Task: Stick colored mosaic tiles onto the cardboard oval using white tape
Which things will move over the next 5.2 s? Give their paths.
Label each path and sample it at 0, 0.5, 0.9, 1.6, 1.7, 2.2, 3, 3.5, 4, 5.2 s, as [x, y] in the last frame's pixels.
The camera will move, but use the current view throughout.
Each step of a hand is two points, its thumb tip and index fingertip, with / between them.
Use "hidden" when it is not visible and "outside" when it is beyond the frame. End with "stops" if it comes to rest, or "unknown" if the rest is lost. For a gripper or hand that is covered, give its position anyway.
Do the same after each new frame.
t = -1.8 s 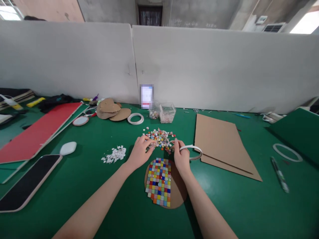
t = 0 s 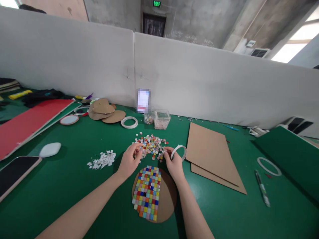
white tape roll: [178, 153] [175, 152] [182, 152] [181, 151] [180, 152] [178, 153] [159, 158] [159, 157] [161, 157] [172, 151]
left hand: [142, 150]/[144, 147] [142, 150]/[144, 147] [141, 150]/[144, 147] [141, 151]/[144, 147] [141, 151]/[144, 147] [142, 150]/[144, 148] [155, 166]/[155, 167] [152, 158]/[153, 165] [149, 155]/[149, 166] [149, 155]/[148, 165]
right hand: [165, 151]/[164, 149] [160, 156]/[161, 151] [164, 151]/[168, 155] [171, 148]/[170, 158] [170, 148]/[171, 157] [168, 149]/[170, 160] [152, 161]/[155, 173] [153, 157]/[155, 170] [155, 155]/[156, 168] [170, 150]/[167, 147]

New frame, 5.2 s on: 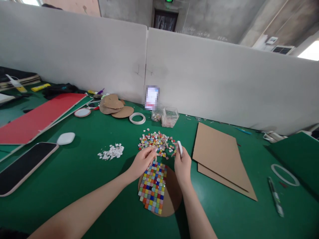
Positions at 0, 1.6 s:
white tape roll: [179, 149] [183, 169]
left hand: [157, 150]/[155, 160] [161, 158]/[158, 167]
right hand: [177, 148]/[175, 144] [166, 153]/[165, 171]

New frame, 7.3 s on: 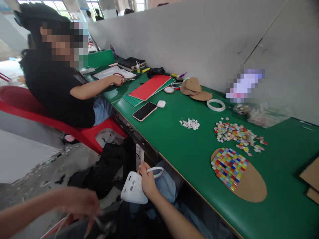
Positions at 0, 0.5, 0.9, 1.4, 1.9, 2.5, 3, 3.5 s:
white tape roll: [155, 173] [154, 173] [153, 173] [152, 174] [153, 175] [152, 175] [152, 175] [152, 178]
white power bank: [134, 189] [133, 189] [132, 190] [131, 193] [132, 192] [131, 193] [130, 193] [127, 195]
right hand: [141, 162]/[139, 170] [140, 163]/[139, 172] [139, 164]/[138, 173] [137, 165]/[136, 175] [139, 167]/[137, 176] [139, 167]/[136, 176] [138, 167]/[136, 177] [137, 169]/[134, 177]

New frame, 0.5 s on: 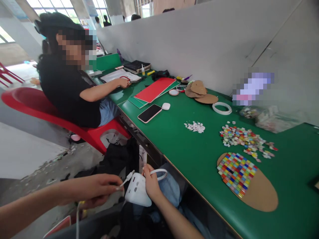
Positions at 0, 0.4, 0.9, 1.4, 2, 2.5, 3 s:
white power bank: [138, 190] [137, 191] [135, 194] [136, 193] [135, 194] [134, 194] [131, 196]
right hand: [144, 164]/[143, 173] [143, 165]/[142, 174] [142, 166]/[140, 176] [143, 168]/[141, 178] [143, 168]/[141, 178] stops

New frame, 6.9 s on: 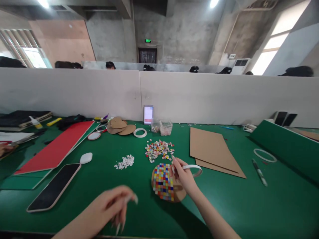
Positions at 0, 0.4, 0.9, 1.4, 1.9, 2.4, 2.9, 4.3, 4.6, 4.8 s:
white tape roll: [192, 171] [180, 164] [178, 162] [174, 168] [180, 167] [179, 164] hidden hidden [179, 168] [180, 169]
left hand: [126, 198]/[128, 203] [168, 159]/[165, 164] [164, 157]/[163, 163] [170, 166]/[164, 159] [168, 165]/[162, 171] [166, 163]/[164, 169] [165, 165]/[165, 172] stops
right hand: [174, 157]/[175, 171] [164, 158]/[164, 167] [168, 165]/[170, 171] [165, 162]/[164, 173] [167, 160]/[167, 171] [167, 159]/[170, 171] unknown

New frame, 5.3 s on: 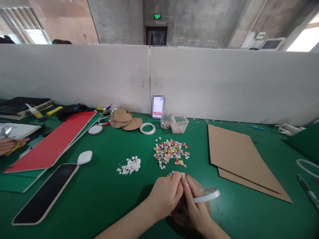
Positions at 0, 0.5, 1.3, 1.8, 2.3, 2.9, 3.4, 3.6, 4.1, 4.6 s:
white tape roll: [206, 195] [207, 196] [208, 192] [207, 194] [208, 195] [211, 196] [216, 198] [217, 200] [214, 197] [211, 194]
small white tape backing scrap: hidden hidden hidden hidden hidden [183, 178] [171, 173] [168, 158] [148, 142] [135, 151]
left hand: [181, 181]/[182, 186] [180, 180]/[180, 187] [185, 180]/[184, 188] [180, 179]/[179, 187] [180, 180]/[178, 187] [184, 179]/[182, 192] [175, 166]/[168, 179] [169, 157]/[167, 168] [149, 145]/[143, 158] [137, 153]/[127, 161]
right hand: [183, 186]/[178, 175] [183, 189]/[177, 178] [185, 183]/[178, 176] [183, 182]/[176, 182] [184, 183]/[177, 184] [187, 184]/[178, 185] [188, 186]/[190, 202] [188, 187]/[189, 201] [186, 183]/[189, 196] [184, 181]/[190, 194]

